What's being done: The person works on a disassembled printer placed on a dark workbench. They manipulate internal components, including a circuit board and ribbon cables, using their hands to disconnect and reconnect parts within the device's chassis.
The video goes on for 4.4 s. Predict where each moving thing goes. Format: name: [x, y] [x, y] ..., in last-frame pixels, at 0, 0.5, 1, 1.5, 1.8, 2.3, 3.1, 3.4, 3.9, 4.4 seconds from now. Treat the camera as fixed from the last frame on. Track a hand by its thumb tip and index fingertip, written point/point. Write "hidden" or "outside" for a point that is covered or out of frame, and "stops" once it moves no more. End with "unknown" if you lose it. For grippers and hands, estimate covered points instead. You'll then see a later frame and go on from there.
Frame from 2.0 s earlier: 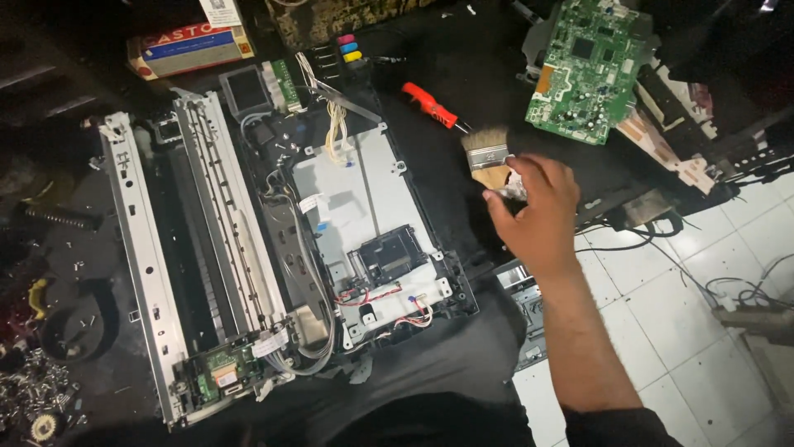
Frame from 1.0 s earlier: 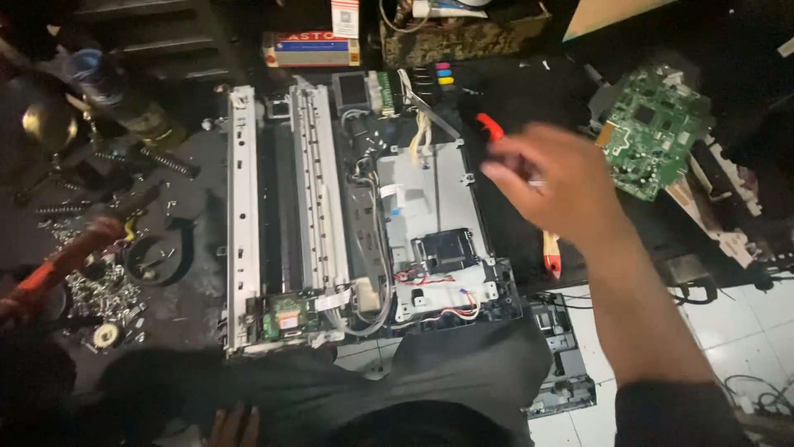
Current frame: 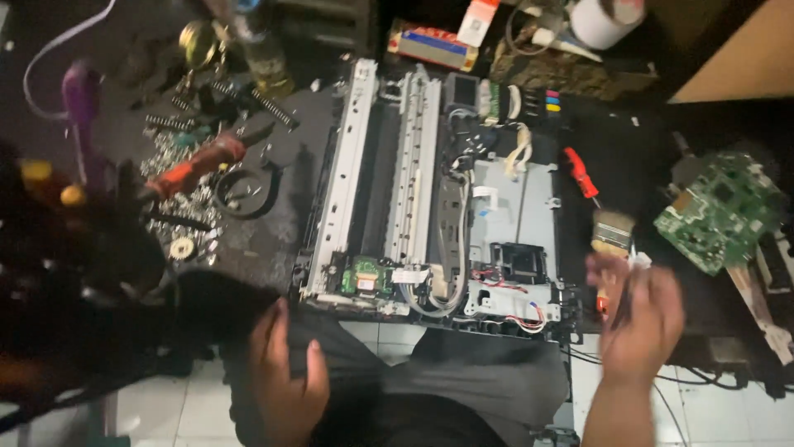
thin dark metal tweezers: [624, 298] [579, 347] [609, 357] hidden hidden hidden hidden hidden hidden hidden
long white ribbon cable: [464, 242] [464, 242] [464, 242] [464, 242] [464, 242] [464, 242] [461, 281] [466, 291] [466, 266] [467, 278]
left hand: [311, 344]/[280, 308] [312, 328]/[294, 289] [280, 350]/[264, 320] [318, 438]/[291, 393] [315, 436]/[286, 395] [315, 432]/[286, 393] [316, 431]/[290, 392] stops
right hand: [636, 269]/[631, 281] [589, 351]/[586, 348] [614, 332]/[613, 336] [481, 263]/[453, 248] [472, 248]/[461, 260] [475, 240]/[460, 247] [469, 245]/[463, 258] [465, 241]/[480, 247] [487, 236]/[493, 247] [481, 237]/[477, 245]

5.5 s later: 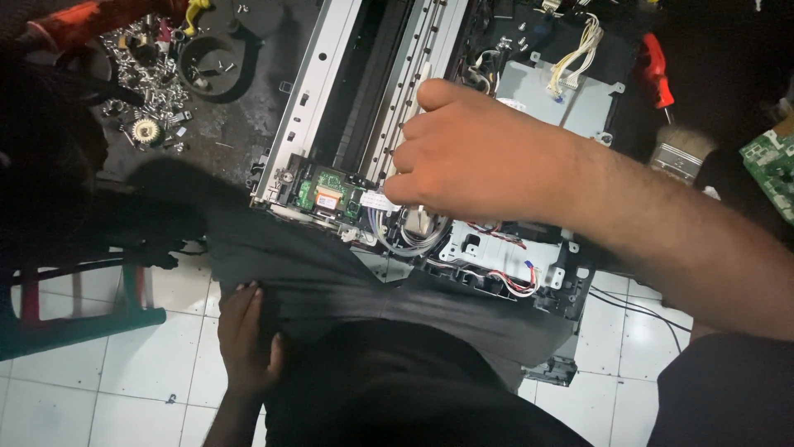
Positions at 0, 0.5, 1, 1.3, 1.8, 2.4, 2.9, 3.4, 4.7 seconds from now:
long white ribbon cable: [439, 226] [419, 234] [412, 233] [399, 237] [376, 240] [393, 233] [407, 236] [405, 238] [390, 239]
left hand: [281, 332]/[258, 294] [281, 333]/[257, 294] [276, 331]/[256, 295] [280, 332]/[256, 293] [280, 333]/[256, 295] [336, 324]/[337, 287] [392, 253]/[397, 232] [390, 250]/[400, 229] [377, 245]/[384, 193]
right hand: [434, 163]/[440, 193] [408, 164]/[449, 195] [415, 157]/[445, 193] [400, 174]/[440, 196] [403, 174]/[448, 196] [413, 160]/[448, 188] [452, 174]/[444, 192] [444, 174]/[447, 195] [434, 172]/[432, 195]

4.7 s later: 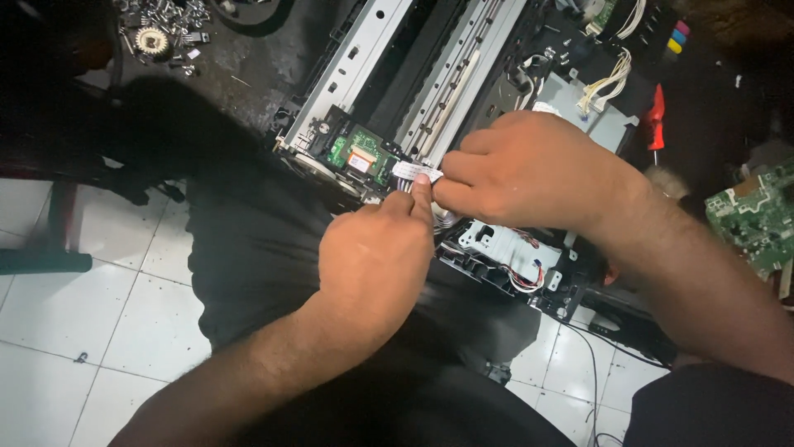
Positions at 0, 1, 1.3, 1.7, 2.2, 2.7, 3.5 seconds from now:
right hand: [475, 164]/[472, 185] [462, 185]/[465, 188] [455, 175]/[465, 185] [462, 175]/[460, 183] [451, 177]/[454, 186] [453, 182]/[453, 191] [443, 194]/[445, 191]

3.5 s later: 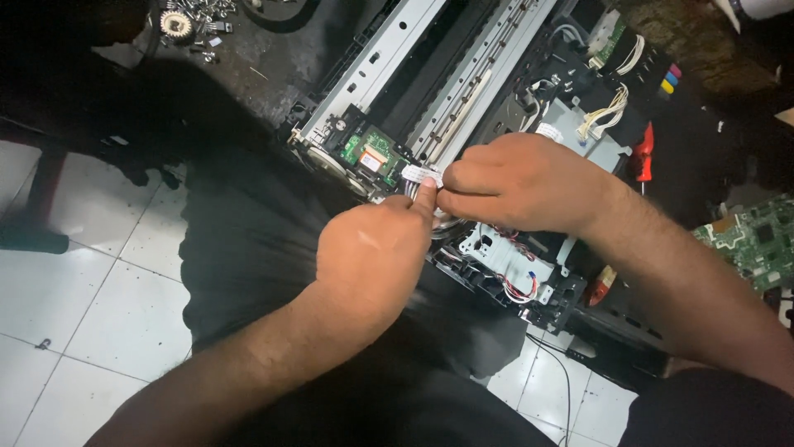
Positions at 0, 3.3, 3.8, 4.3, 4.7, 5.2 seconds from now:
long white ribbon cable: [447, 222] hidden hidden hidden [514, 170] [514, 170]

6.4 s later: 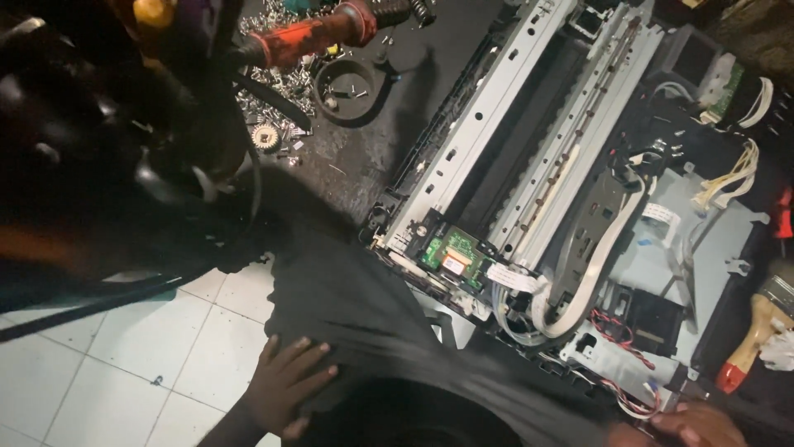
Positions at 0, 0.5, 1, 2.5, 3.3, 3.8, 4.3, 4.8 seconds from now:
thin dark metal tweezers: hidden [667, 437] [648, 434] hidden hidden hidden hidden hidden
left hand: [310, 420]/[332, 369] [301, 417]/[321, 371] [319, 349]/[332, 337] [429, 217]/[417, 239] [423, 230]/[422, 242] [437, 240]/[426, 249] [432, 328]/[435, 304] [388, 340]/[390, 300]
right hand: [674, 432]/[652, 418] outside/[688, 432] [650, 429]/[653, 409] [440, 295]/[471, 268] [447, 297]/[477, 276] [443, 298]/[477, 273] [461, 347]/[492, 278] [447, 312]/[486, 290]

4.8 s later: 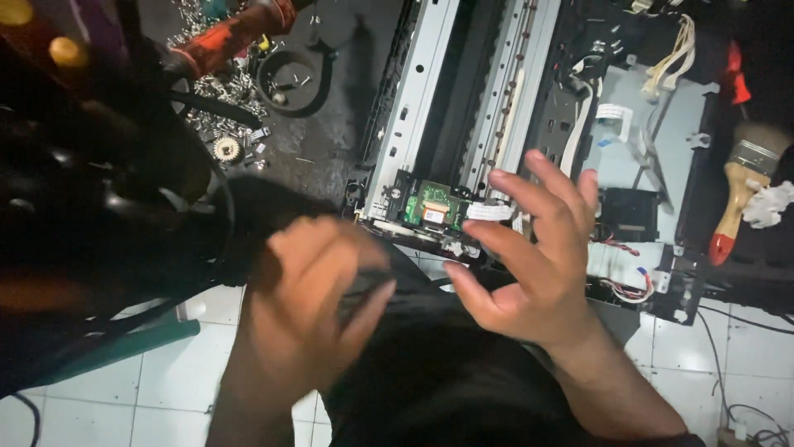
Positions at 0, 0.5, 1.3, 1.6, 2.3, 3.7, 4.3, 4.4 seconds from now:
left hand: [395, 300]/[384, 263] [422, 239]/[410, 208] [419, 234]/[420, 208] [426, 229]/[420, 202] [422, 234]/[412, 201] [384, 346]/[387, 330] [325, 354]/[327, 311] [324, 349]/[325, 310]
right hand: [441, 261]/[468, 229] [442, 251]/[451, 222] [435, 243]/[456, 224] [443, 244]/[457, 223] [424, 248]/[459, 226] [521, 237]/[540, 200] outside [746, 162]/[776, 136]

